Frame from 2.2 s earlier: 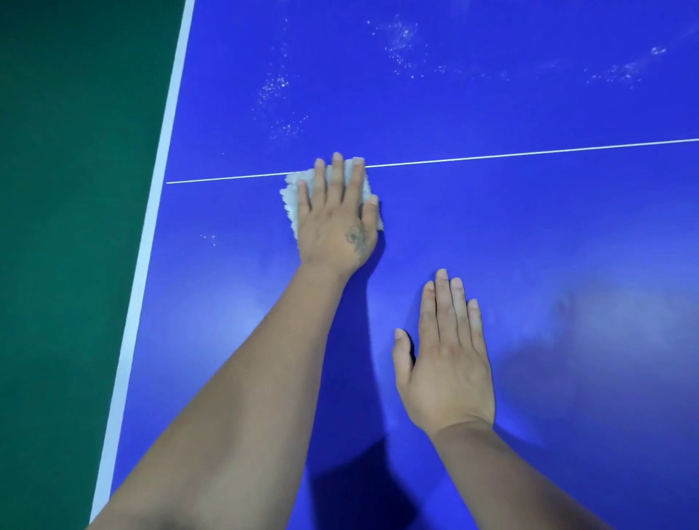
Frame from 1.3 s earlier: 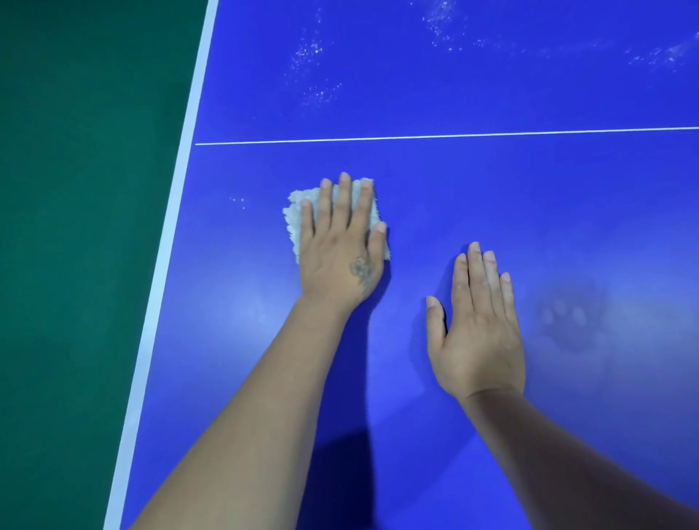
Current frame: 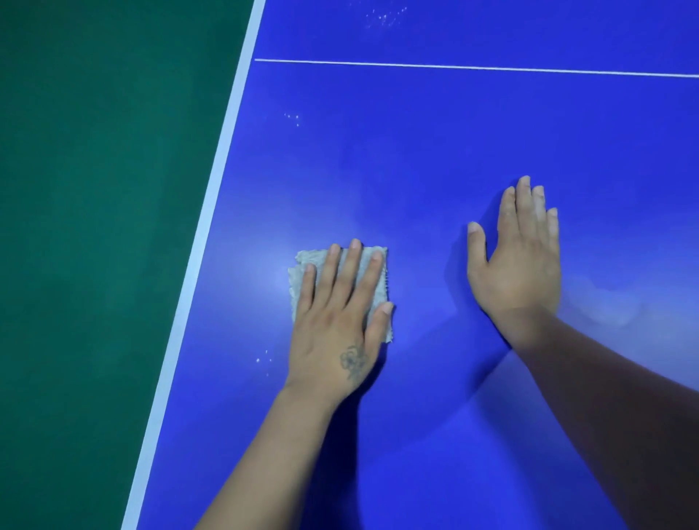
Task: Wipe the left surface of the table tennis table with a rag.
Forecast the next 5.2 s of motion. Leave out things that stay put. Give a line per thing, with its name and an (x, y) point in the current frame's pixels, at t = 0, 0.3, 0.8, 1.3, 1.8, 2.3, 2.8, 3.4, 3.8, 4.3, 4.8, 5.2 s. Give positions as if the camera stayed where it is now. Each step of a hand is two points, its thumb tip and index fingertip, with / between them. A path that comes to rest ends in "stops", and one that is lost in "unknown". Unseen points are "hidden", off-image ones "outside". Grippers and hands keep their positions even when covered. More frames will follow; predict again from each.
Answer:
small grey folded rag: (342, 295) (332, 243) (326, 362) (354, 357) (275, 348) (333, 377) (306, 312) (262, 487) (301, 482) (181, 520) outside (178, 439)
left hand: (380, 302)/(370, 255) (370, 245)/(354, 202) (367, 370)/(358, 318) (398, 364)/(382, 312) (304, 346)/(292, 300) (370, 383)/(370, 334) (339, 315)/(326, 271) (296, 486)/(287, 431) (339, 488)/(330, 432) (211, 513)/(196, 458) outside/(288, 511) (205, 441)/(197, 386)
right hand: (480, 224)/(516, 191) (514, 225)/(470, 242) (440, 303)/(460, 282) (445, 368)/(480, 317) (448, 364)/(485, 314) (447, 364)/(481, 315) (444, 368)/(482, 318) (431, 466)/(459, 416) (414, 495)/(447, 437) (416, 493)/(451, 437) (413, 494)/(448, 438) (415, 487)/(449, 439)

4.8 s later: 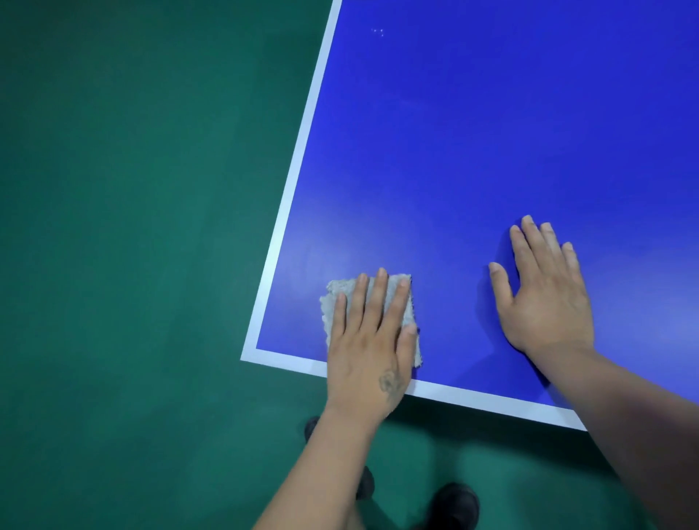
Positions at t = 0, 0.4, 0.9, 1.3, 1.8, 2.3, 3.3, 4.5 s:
small grey folded rag: (371, 321) (299, 246) (306, 265) (330, 198) (311, 210) (354, 167) (367, 152) (345, 91)
left hand: (402, 323)/(397, 280) (324, 240)/(313, 209) (333, 268)/(335, 231) (356, 197)/(350, 164) (339, 213)/(337, 177) (381, 166)/(382, 135) (394, 156)/(395, 122) (367, 91)/(361, 65)
right hand: (500, 264)/(524, 229) (500, 260)/(524, 234) (393, 199)/(426, 170) (395, 198)/(427, 169) (397, 201)/(428, 171) (396, 203)/(426, 172) (430, 175)/(442, 156) (448, 89)/(462, 69)

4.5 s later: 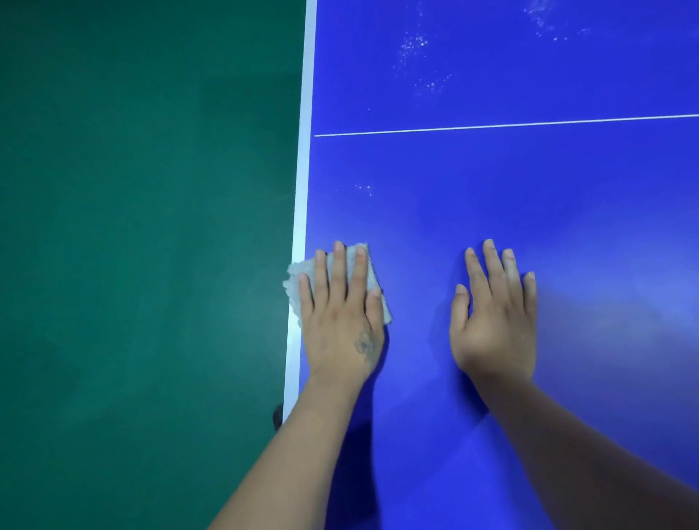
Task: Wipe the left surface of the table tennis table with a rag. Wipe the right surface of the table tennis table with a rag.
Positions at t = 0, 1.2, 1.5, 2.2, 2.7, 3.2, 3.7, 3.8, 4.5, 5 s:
small grey folded rag: (337, 290) (359, 180) (413, 224) (380, 159) (399, 228) (398, 253) (375, 296) (367, 320) outside outside
left hand: (366, 289)/(352, 250) (389, 173)/(369, 142) (448, 231)/(442, 192) (412, 152)/(394, 122) (416, 219)/(405, 188) (401, 220)/(376, 221) (378, 282)/(356, 298) (368, 307)/(337, 326) outside outside
right hand: (470, 287)/(481, 253) (469, 289)/(479, 252) (468, 288)/(479, 251) (468, 290)/(479, 254) (466, 290)/(477, 254) (467, 289)/(477, 255) (455, 303)/(474, 265) (448, 319)/(463, 276) outside outside

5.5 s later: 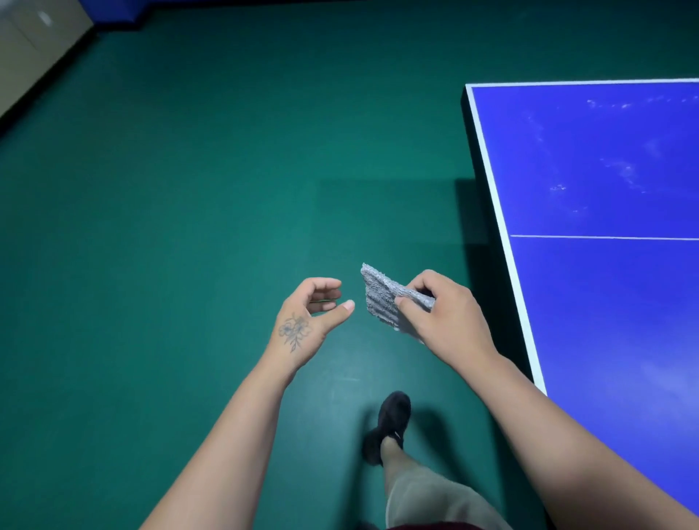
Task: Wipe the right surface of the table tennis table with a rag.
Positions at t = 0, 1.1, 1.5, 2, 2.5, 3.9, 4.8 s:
small grey folded rag: (396, 303) (382, 54) (415, 24) outside outside outside outside
left hand: (349, 306)/(339, 288) (349, 46)/(344, 42) (384, 15)/(383, 15) outside outside outside outside
right hand: (401, 298)/(411, 302) (388, 55)/(392, 57) (419, 25)/(421, 25) outside outside outside outside

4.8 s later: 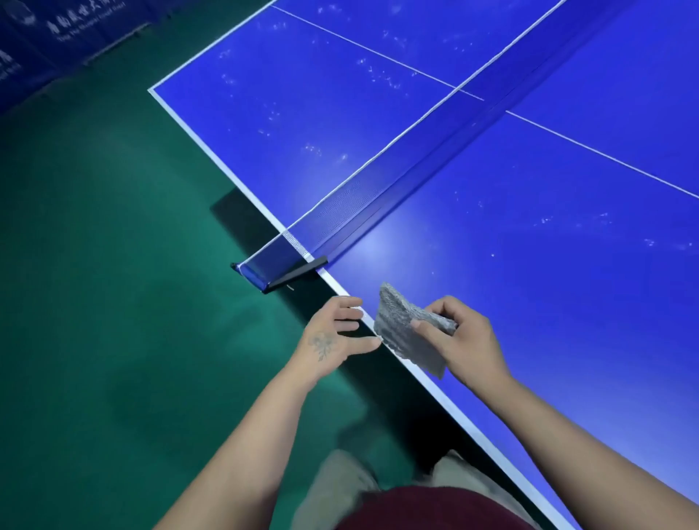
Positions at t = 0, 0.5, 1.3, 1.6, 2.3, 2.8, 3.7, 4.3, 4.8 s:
small grey folded rag: (413, 330) (358, 275) (353, 256) (356, 264) (402, 222) (389, 249) (409, 237) (467, 209) (423, 197)
left hand: (379, 343)/(364, 303) (347, 275)/(350, 255) (343, 249)/(350, 229) (360, 264)/(378, 244) (414, 219)/(411, 202) (401, 255)/(411, 237) (424, 242)/(432, 223) (484, 211)/(488, 193) (439, 198)/(443, 182)
right hand: (415, 323)/(428, 328) (357, 266)/(364, 268) (402, 281)/(404, 272) (438, 278)/(449, 267) (449, 281)/(464, 269) (448, 280)/(464, 269) (453, 267)/(470, 253) (493, 252)/(511, 237) (467, 218)/(483, 204)

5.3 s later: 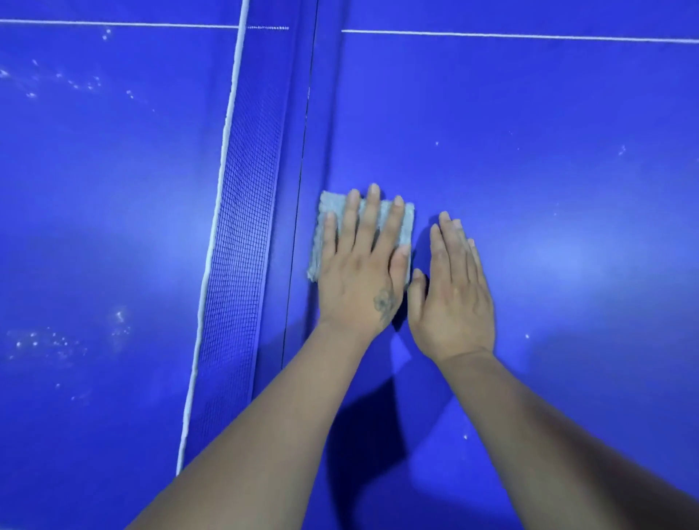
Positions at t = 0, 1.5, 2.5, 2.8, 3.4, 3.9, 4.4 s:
small grey folded rag: (362, 242) (400, 76) (415, 85) (412, 87) (478, 99) (419, 123) (497, 83)
left hand: (398, 241)/(389, 199) (437, 64)/(422, 24) (349, 169)/(320, 128) (349, 169)/(320, 128) (348, 168)/(319, 130) stops
right hand: (429, 270)/(448, 226) (427, 271)/(441, 231) (429, 251)/(446, 203) (396, 79)/(429, 36) (445, 86)/(480, 49) (383, 118)/(408, 74) (462, 68)/(495, 32)

